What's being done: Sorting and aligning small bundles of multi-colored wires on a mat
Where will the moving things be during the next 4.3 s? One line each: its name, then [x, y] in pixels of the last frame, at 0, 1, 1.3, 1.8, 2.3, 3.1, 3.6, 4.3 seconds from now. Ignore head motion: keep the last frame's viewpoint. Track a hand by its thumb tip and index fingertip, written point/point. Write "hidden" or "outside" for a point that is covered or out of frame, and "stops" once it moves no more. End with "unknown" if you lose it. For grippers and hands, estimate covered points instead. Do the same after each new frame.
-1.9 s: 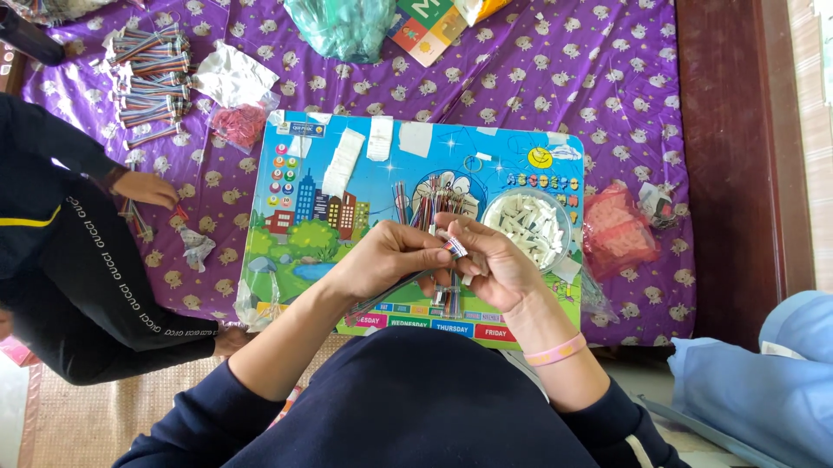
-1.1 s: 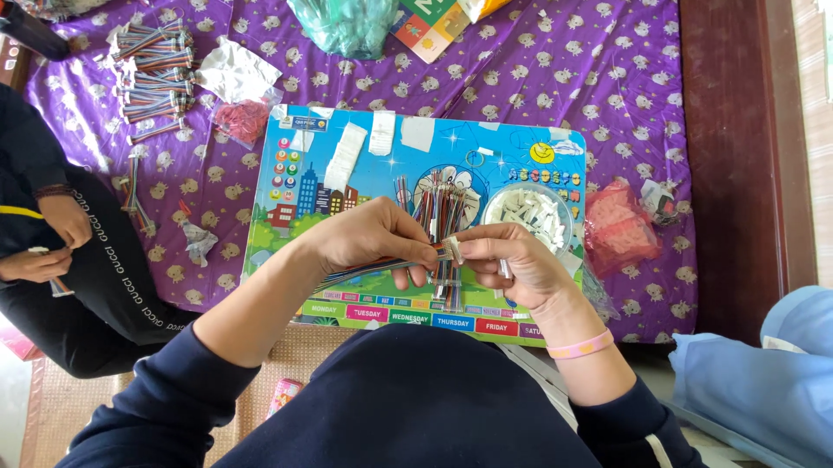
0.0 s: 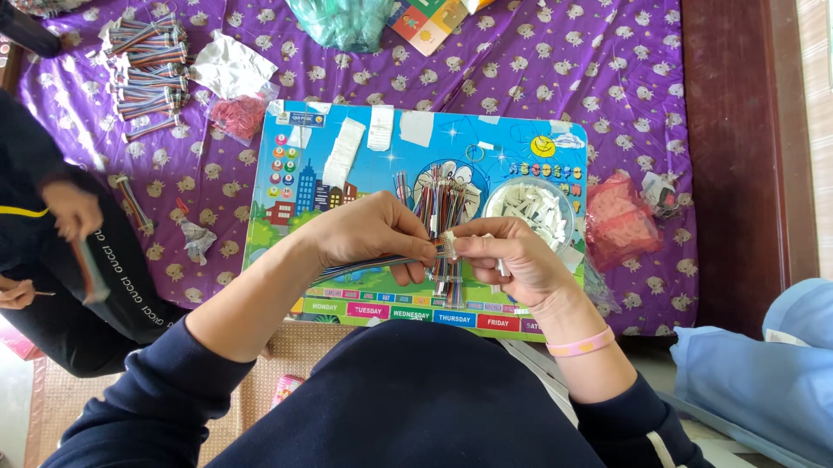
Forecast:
multi-colored wire bundle: [374, 264] [375, 260] [429, 243] [434, 220] [350, 203] [324, 226] stops
multi-colored wire bundle: hidden hidden hidden hidden hidden hidden [434, 210] [425, 193]
small white plastic connector: [449, 242] [441, 245] [445, 235] [452, 215] [371, 207] [379, 234] hidden hidden
left hand: [430, 257]/[430, 263] [415, 255]/[418, 269] [424, 247]/[422, 264] [434, 223]/[424, 235] [365, 213]/[360, 194] [437, 261]/[439, 271] [430, 207]/[451, 219] [420, 163]/[435, 169]
right hand: [461, 243]/[451, 233] [444, 247]/[435, 244] [450, 246]/[447, 231] [455, 225]/[455, 215] [449, 270]/[453, 268] [450, 254]/[456, 270] [451, 247]/[443, 257] [447, 248]/[443, 247]

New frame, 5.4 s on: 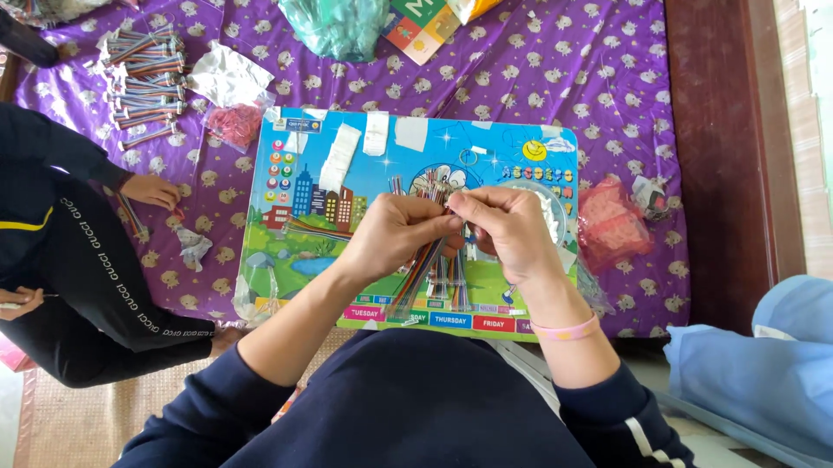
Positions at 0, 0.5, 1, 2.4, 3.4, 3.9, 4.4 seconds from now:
multi-colored wire bundle: [423, 263] [418, 268] [411, 270] [405, 279] [378, 271] [379, 263] [380, 259]
left hand: [457, 223]/[458, 231] [449, 229]/[448, 233] [449, 233]/[448, 237] [446, 255]/[451, 260] [428, 262]/[429, 266] [431, 256]/[436, 259] [430, 251]/[434, 255]
right hand: [458, 197]/[456, 208] [458, 197]/[452, 215] [444, 204]/[441, 218] [474, 221]/[460, 208] [452, 244]/[444, 238] [465, 238]/[455, 229] [466, 236]/[456, 225]

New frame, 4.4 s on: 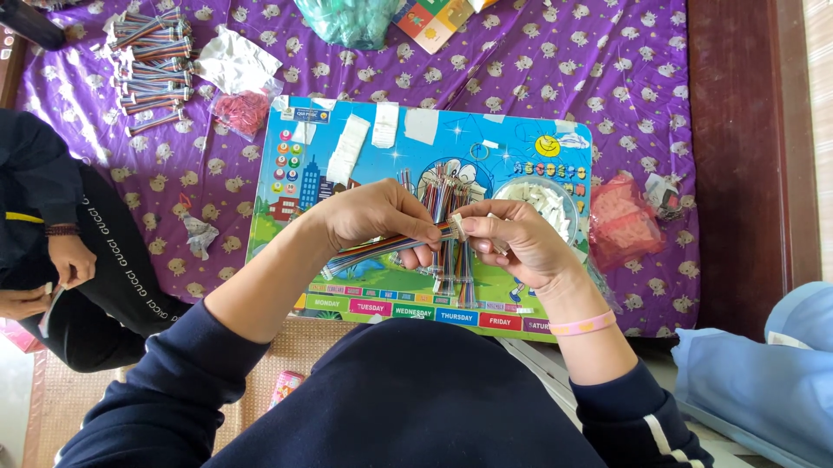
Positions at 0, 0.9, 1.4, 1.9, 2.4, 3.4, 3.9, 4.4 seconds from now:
multi-colored wire bundle: [384, 247] [388, 241] [387, 240] [391, 244] [397, 249] [446, 216] [335, 212] [323, 225]
small white plastic connector: [457, 226] [458, 229] [457, 227] [458, 226] [458, 225] [464, 213] [373, 188] [352, 190]
left hand: [434, 240]/[439, 244] [437, 242]/[438, 245] [436, 241]/[438, 246] [437, 243]/[437, 248] [444, 243]/[442, 251] [445, 228]/[430, 241] [368, 201]/[365, 200] [441, 247]/[431, 246]
right hand: [471, 225]/[461, 214] [470, 227]/[458, 215] [470, 227]/[459, 216] [462, 224]/[458, 217] [463, 229]/[461, 225] [459, 223]/[459, 216] [470, 212]/[467, 236] [458, 248]/[459, 255]

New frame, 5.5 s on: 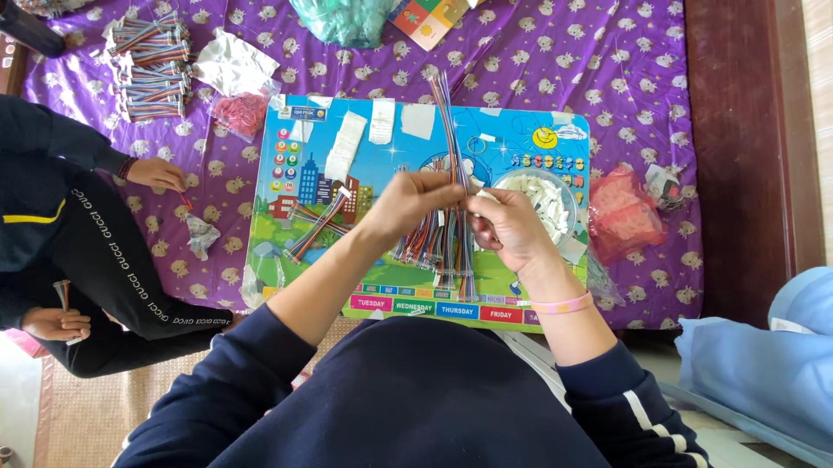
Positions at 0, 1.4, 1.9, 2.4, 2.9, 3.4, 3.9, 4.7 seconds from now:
multi-colored wire bundle: [453, 149] [431, 232] [425, 250] [435, 227] [411, 246] [416, 258] [403, 264] [387, 256]
left hand: [469, 186]/[461, 208] [459, 177]/[463, 189] [464, 206]/[462, 214] [457, 201]/[460, 211] [453, 213]/[455, 217] [459, 232]/[462, 236] [450, 241]/[455, 248] [441, 251]/[444, 253]
right hand: [468, 201]/[469, 208] [490, 200]/[480, 201] [469, 175]/[470, 196] [470, 171]/[468, 188] [480, 198]/[464, 182] [477, 211]/[448, 195] [469, 236]/[458, 225] [473, 238]/[461, 227]

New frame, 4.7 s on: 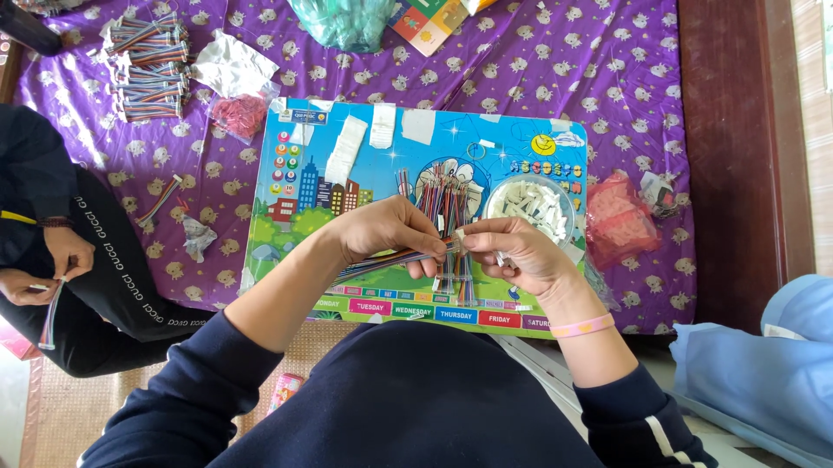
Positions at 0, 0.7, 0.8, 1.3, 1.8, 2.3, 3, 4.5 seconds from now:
multi-colored wire bundle: [388, 259] [384, 255] [383, 254] [399, 252] [438, 246] [437, 242] [425, 250] [438, 242]
left hand: [442, 254]/[444, 257] [437, 254]/[440, 255] [438, 255]/[439, 255] [438, 248]/[440, 253] [438, 254]/[440, 260] [438, 251]/[438, 258] [431, 248]/[434, 260] [439, 232]/[427, 244]

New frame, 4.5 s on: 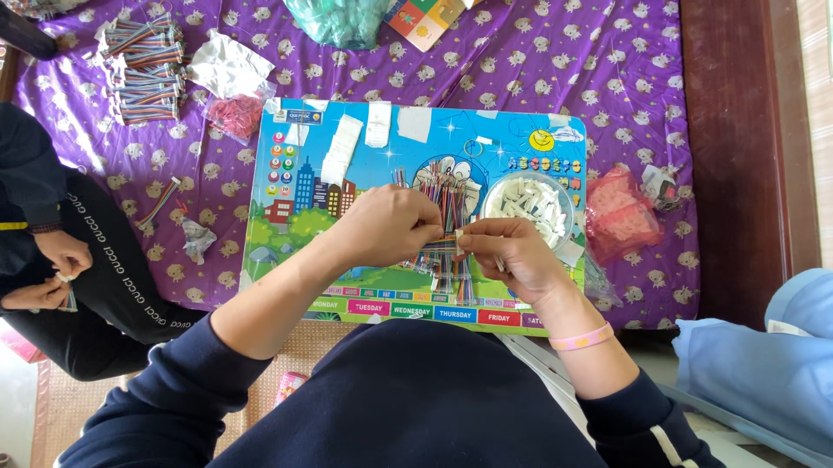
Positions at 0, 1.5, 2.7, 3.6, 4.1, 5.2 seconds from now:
multi-colored wire bundle: [436, 241] [434, 220] [429, 233] [292, 220] stops
small white plastic connector: [459, 238] [457, 218] [448, 231] [321, 185] stops
left hand: [437, 230]/[426, 242] [437, 228]/[433, 241] [424, 226]/[411, 239] [429, 257]/[413, 259] [413, 238]/[408, 242] [398, 147]/[413, 148]
right hand: [462, 242]/[457, 234] [460, 227]/[458, 216] [452, 236]/[449, 228] [443, 248]/[446, 253] [426, 241]/[426, 257] [440, 261]/[436, 260]

